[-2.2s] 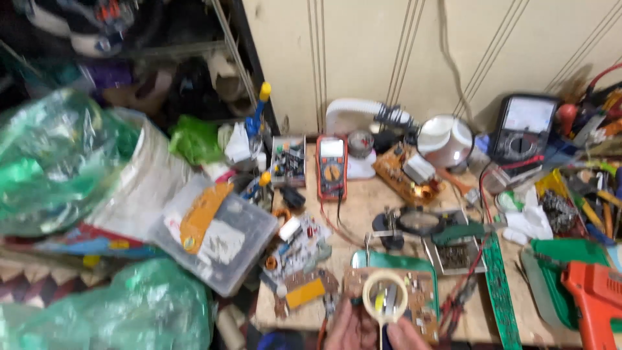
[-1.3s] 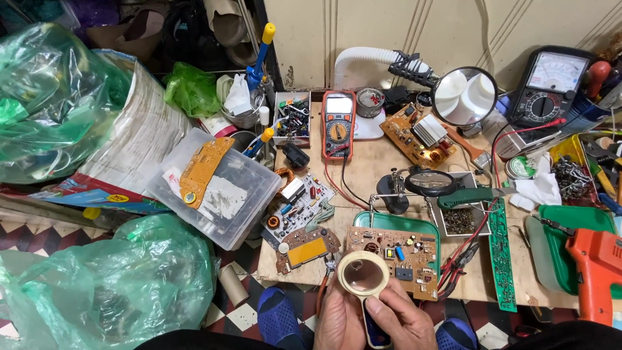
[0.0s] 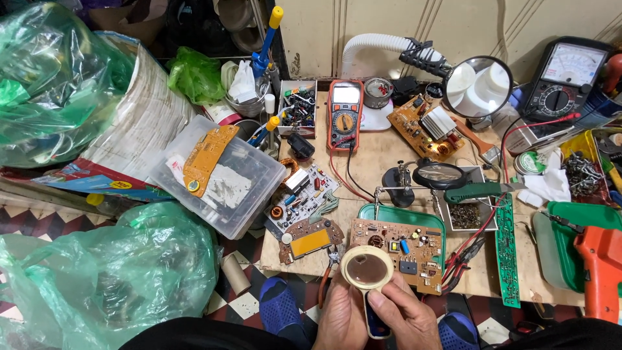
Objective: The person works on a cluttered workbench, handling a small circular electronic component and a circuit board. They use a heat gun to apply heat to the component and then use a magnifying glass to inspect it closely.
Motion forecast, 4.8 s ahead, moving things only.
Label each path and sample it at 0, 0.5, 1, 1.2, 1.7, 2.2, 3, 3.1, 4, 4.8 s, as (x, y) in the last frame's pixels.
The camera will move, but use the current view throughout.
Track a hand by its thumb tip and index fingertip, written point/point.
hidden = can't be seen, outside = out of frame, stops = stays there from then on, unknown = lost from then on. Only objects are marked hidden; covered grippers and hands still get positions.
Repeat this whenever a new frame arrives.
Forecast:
handheld magnifying glass with cream rim and blue handle: (368, 276) (367, 275) (367, 275) (368, 276) (378, 266) (479, 275) hidden hidden hidden hidden
small white box of electronic components: (297, 107) (297, 107) (297, 107) (297, 107) (297, 107) (297, 107) (297, 107) (297, 107) (304, 94) (300, 109)
left hand: (349, 256)/(363, 248) (352, 255)/(367, 251) (350, 253)/(361, 244) (350, 254)/(362, 245) (352, 255)/(361, 250) (364, 260)/(365, 255) (348, 194)/(343, 185) (347, 178)/(343, 172) (297, 114)/(311, 112) (298, 140)/(301, 136)
right hand: (371, 297)/(361, 281) (371, 296)/(361, 278) (371, 297)/(363, 280) (372, 297)/(361, 279) (385, 285)/(368, 280) (477, 279)/(470, 281) (481, 191)/(475, 163) (458, 185)/(449, 157) (411, 240)/(407, 221) (402, 252)/(394, 239)

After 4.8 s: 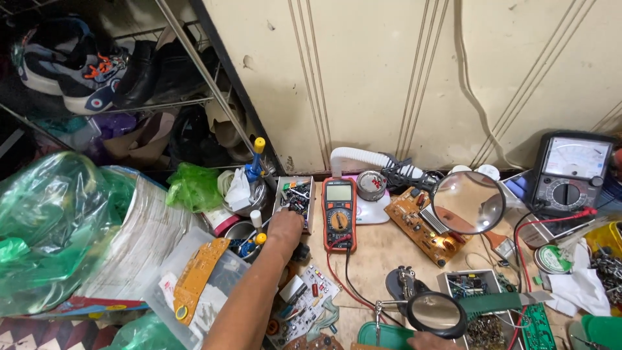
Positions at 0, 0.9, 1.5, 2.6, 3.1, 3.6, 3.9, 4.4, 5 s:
small white box of electronic components: (294, 199) (296, 268) outside outside outside outside outside outside outside
left hand: (293, 233)/(297, 227) (244, 325)/(241, 340) outside outside outside outside outside outside outside
right hand: outside/(404, 340) (427, 334)/(414, 302) outside outside outside outside outside outside outside

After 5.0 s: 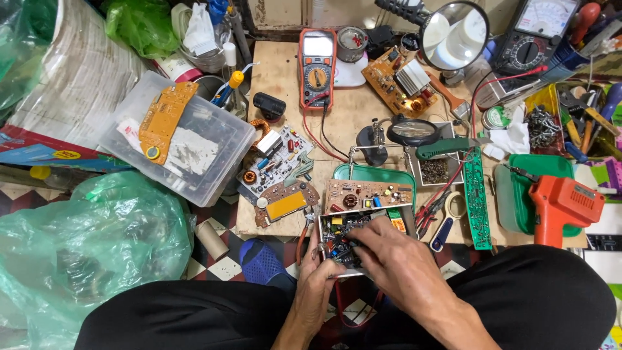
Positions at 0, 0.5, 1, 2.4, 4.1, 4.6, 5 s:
small white box of electronic components: (355, 239) (356, 240) (358, 241) (288, 197) (292, 208) stops
orange soldering heat gun: (565, 204) (565, 204) (565, 204) (565, 204) (565, 204) outside outside
tiny dark electronic component: hidden hidden hidden (318, 227) hidden (337, 221) (373, 207)
left hand: (345, 266)/(331, 211) (346, 267)/(329, 214) (345, 270)/(329, 215) (279, 215)/(246, 217) unknown
right hand: (356, 251)/(350, 235) (366, 243)/(367, 240) (361, 267)/(356, 258) (320, 237)/(318, 235) (580, 241)/(569, 259) (597, 220)/(584, 231) (562, 221)/(555, 229)

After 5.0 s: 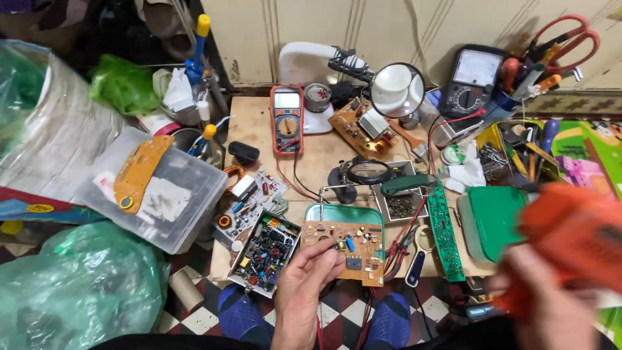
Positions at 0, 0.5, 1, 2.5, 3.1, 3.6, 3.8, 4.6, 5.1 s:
orange soldering heat gun: (569, 243) (452, 224) (438, 218) (396, 292) (399, 288) (398, 286) (398, 285) (397, 285) (417, 280)
tiny dark electronic component: (337, 246) (336, 247) (333, 243) (313, 250) (314, 251) (313, 248) stops
left hand: (333, 254)/(333, 241) (333, 254)/(330, 243) (329, 250)/(327, 243) (313, 258)/(310, 248) stops
right hand: (508, 249)/(505, 257) (424, 239)/(428, 253) (415, 236)/(418, 250) (367, 315)/(391, 271) (368, 309)/(390, 275) (367, 305)/(382, 278) (367, 305)/(382, 277) (366, 305)/(378, 284) (382, 293)/(382, 301)

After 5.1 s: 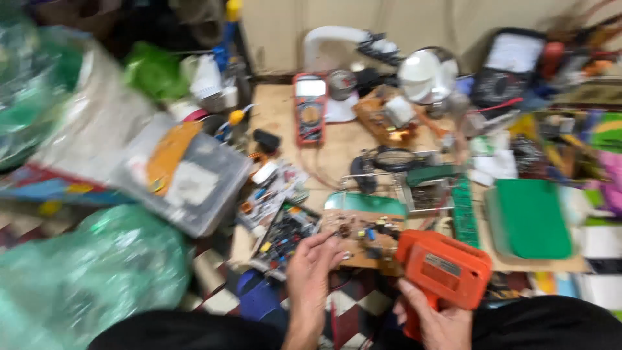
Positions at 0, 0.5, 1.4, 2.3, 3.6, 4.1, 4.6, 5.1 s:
orange soldering heat gun: (442, 269) (580, 233) (530, 229) stops
tiny dark electronic component: (337, 232) (362, 247) (347, 269) (336, 268) (341, 269) (338, 264) (347, 263) (327, 251)
left hand: (333, 243)/(330, 234) (359, 251)/(359, 244) (340, 269)/(347, 265) (322, 265)/(333, 264) (329, 266)/(339, 264) (329, 260)/(337, 259) (339, 260)/(348, 258) (319, 258)/(326, 242)
right hand: (403, 283)/(403, 290) (552, 220)/(530, 230) (361, 283)/(360, 258) (347, 278)/(345, 267) (350, 278)/(350, 269) (398, 265)/(392, 261) (433, 251)/(449, 256) (447, 264)/(455, 263)

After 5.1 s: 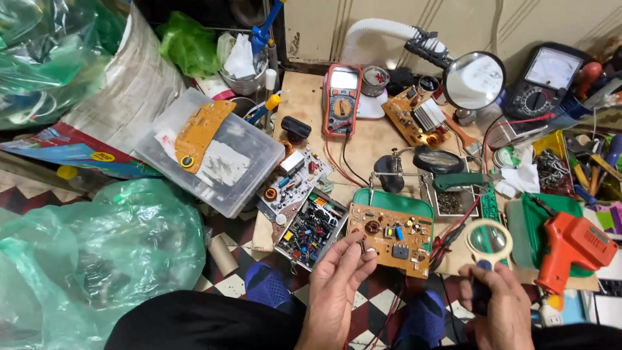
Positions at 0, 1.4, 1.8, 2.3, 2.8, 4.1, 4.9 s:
handheld magnifying glass with cream rim and blue handle: (487, 248) (362, 266) (361, 267) (362, 268) (362, 266) (356, 271) (357, 271)
left hand: (355, 251)/(360, 236) (368, 262)/(355, 238) (365, 260)/(354, 237) (368, 261)/(354, 238) (368, 263)/(353, 241) (370, 269)/(354, 244) (369, 268)/(353, 244)
right hand: (477, 268)/(484, 269) (374, 286)/(366, 281) (373, 287)/(364, 276) (373, 286)/(366, 277) (373, 285)/(366, 279) (370, 287)/(359, 289) (371, 289)/(361, 287)

